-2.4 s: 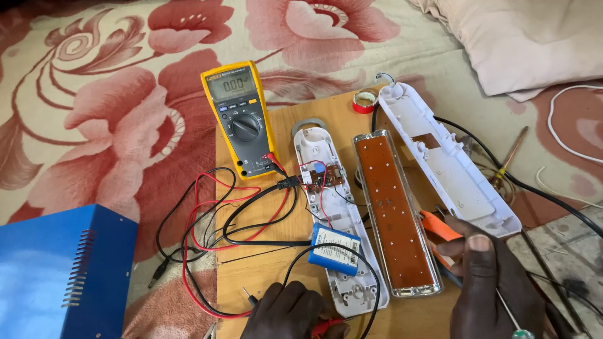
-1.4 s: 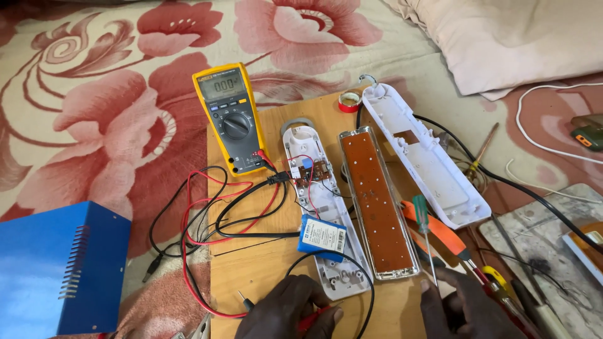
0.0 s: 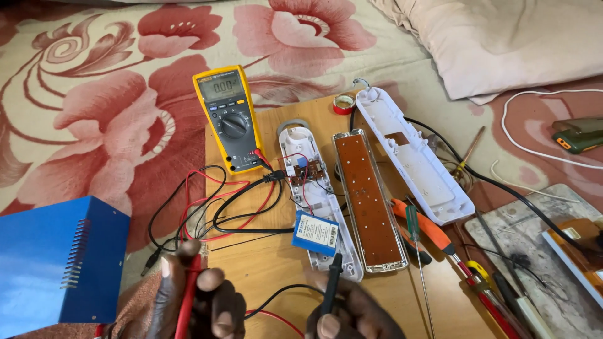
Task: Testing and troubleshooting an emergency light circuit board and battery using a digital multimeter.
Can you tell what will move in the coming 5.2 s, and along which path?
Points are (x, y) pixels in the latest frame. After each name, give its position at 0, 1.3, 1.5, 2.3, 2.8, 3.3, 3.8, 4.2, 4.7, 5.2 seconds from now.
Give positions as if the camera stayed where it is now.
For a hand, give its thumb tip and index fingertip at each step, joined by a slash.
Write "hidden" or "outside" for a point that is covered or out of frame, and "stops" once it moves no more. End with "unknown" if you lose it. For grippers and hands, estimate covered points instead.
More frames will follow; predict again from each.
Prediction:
red multimeter probe: (189, 292) (276, 279) (285, 278) (329, 268) (336, 262) (340, 258) (331, 251) (343, 249) (347, 251) (333, 255)
black multimeter probe: (332, 284) (354, 256) (349, 258) (415, 204) (419, 225) (415, 227) (405, 234) (402, 232) (400, 232) (399, 240)
brown LED panel with chrome rim: (368, 201) (368, 201) (368, 201) (367, 201) (367, 216) stops
left hand: (192, 265)/(216, 233) (296, 254)/(292, 260) (313, 261)/(307, 258) (348, 250)/(349, 234) (354, 249)/(351, 228) (352, 250)/(351, 228) (343, 248)/(336, 236) (352, 252)/(343, 227) (357, 254)/(350, 226) (341, 254)/(335, 232)
right hand: (320, 318)/(312, 277) (355, 260)/(355, 240) (358, 258)/(351, 255) (394, 221)/(392, 200) (405, 263)/(397, 237) (405, 232)/(412, 208) (404, 230)/(403, 221) (407, 222)/(401, 218) (403, 224)/(397, 223) (398, 239)/(392, 230)

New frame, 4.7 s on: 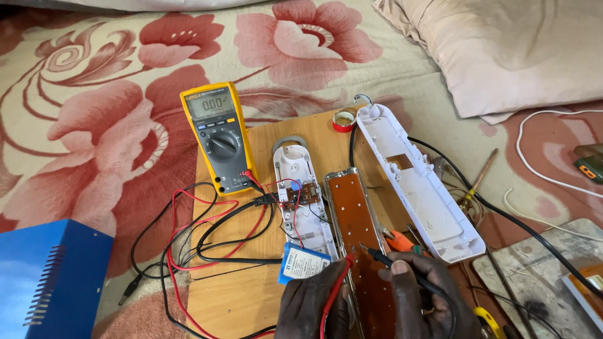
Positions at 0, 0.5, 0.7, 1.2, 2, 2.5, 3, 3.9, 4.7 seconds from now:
red multimeter probe: (336, 287) (319, 294) (256, 291) (219, 247) (226, 244) (224, 242) (227, 240) (235, 247) (235, 246)
black multimeter probe: (396, 268) (395, 275) (368, 280) (357, 283) (351, 282) (347, 285) (347, 285) (315, 227) (304, 235)
left hand: (347, 291)/(341, 259) (328, 294)/(323, 267) (265, 282)/(260, 276) (229, 239)/(228, 226) (236, 234)/(231, 233) (235, 228)/(230, 232) (237, 228)/(231, 228) (246, 237)/(236, 236) (245, 238)/(235, 238)
right hand: (399, 261)/(393, 257) (394, 276)/(389, 261) (366, 284)/(369, 272) (357, 290)/(358, 269) (350, 289)/(353, 273) (347, 289)/(350, 274) (346, 290)/(348, 273) (329, 284)/(328, 232) (314, 308)/(315, 238)

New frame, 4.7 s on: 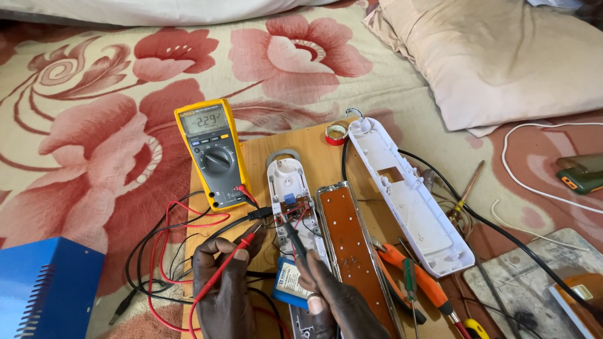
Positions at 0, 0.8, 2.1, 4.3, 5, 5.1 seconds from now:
red multimeter probe: (229, 260) (229, 261) (212, 281) (324, 304) (319, 300) (320, 297)
black multimeter probe: (299, 248) (290, 253) (288, 289) (238, 303) (253, 225) (252, 225)
left hand: (239, 251)/(230, 251) (241, 251)/(230, 251) (228, 264)/(214, 264) (243, 316)/(243, 291) (256, 223)/(253, 211) (253, 224)/(256, 220)
right hand: (309, 321)/(310, 250) (305, 308)/(302, 253) (291, 321)/(292, 286) (291, 314)/(305, 314) (318, 306)/(321, 287) (309, 307)/(315, 279)

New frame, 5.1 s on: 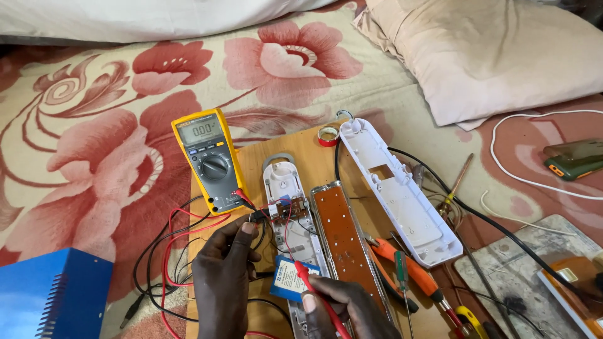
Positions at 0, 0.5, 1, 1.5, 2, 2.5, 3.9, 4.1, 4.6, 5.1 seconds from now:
red multimeter probe: (316, 292) (316, 285) (294, 261) (286, 260) (279, 269) (286, 262) (278, 270) stops
black multimeter probe: (249, 227) (245, 256) (246, 257) (248, 258) stops
left hand: (249, 225)/(253, 222) (245, 256)/(246, 247) (249, 257)/(250, 251) stops
right hand: (305, 301)/(311, 275) (323, 287)/(308, 280) (318, 283)/(312, 258) (307, 291)/(299, 261) (304, 293)/(293, 266) (302, 262)/(309, 286) (302, 294)/(294, 268) stops

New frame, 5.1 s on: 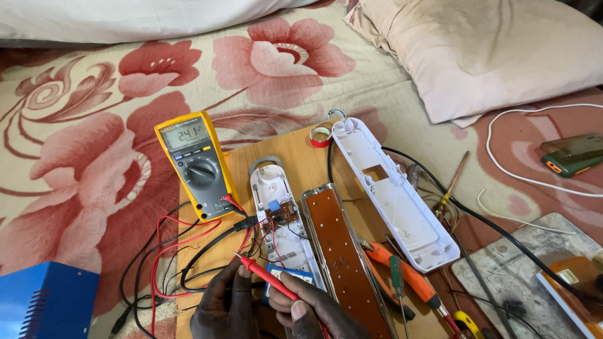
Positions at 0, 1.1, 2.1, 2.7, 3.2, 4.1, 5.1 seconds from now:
red multimeter probe: (270, 279) (272, 280) (284, 290) (295, 297) (302, 307) (330, 283) (332, 279)
black multimeter probe: (244, 266) (244, 266) (243, 265) (235, 279) (244, 288) (234, 285) (229, 290)
left hand: (245, 265)/(243, 260) (245, 266)/(244, 260) (245, 266)/(244, 256) (234, 279)/(243, 273) (243, 288)/(251, 281) (233, 286)/(235, 276) (232, 291)/(235, 280)
right hand: (297, 306)/(287, 276) (296, 307)/(289, 277) (289, 310)/(294, 291) (316, 308)/(312, 299) (303, 312)/(305, 305) (333, 298)/(331, 273) (331, 281)/(334, 266)

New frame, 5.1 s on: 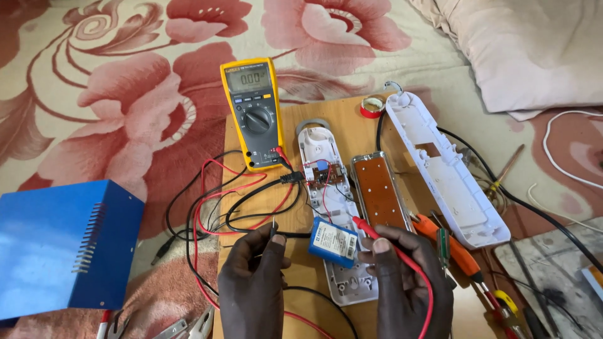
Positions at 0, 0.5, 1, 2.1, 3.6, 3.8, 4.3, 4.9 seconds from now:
red multimeter probe: (380, 240) (387, 252) (402, 262) (411, 280) (396, 278) (395, 278) (401, 278) (411, 267)
black multimeter probe: (272, 237) (277, 237) (282, 266) (299, 246) (308, 240) (312, 241) (308, 238) (296, 235)
left hand: (277, 238)/(276, 229) (281, 246)/(277, 222) (282, 290)/(280, 261) (298, 288)/(298, 248) (300, 266)/(314, 258) (305, 266)/(318, 260) (301, 265)/(309, 258) (295, 269)/(304, 269)
right hand: (381, 241)/(380, 230) (389, 256)/(385, 240) (408, 267)/(398, 250) (424, 292)/(409, 271) (406, 282)/(395, 267) (405, 283)/(393, 265) (407, 282)/(394, 265) (420, 271)/(410, 257)

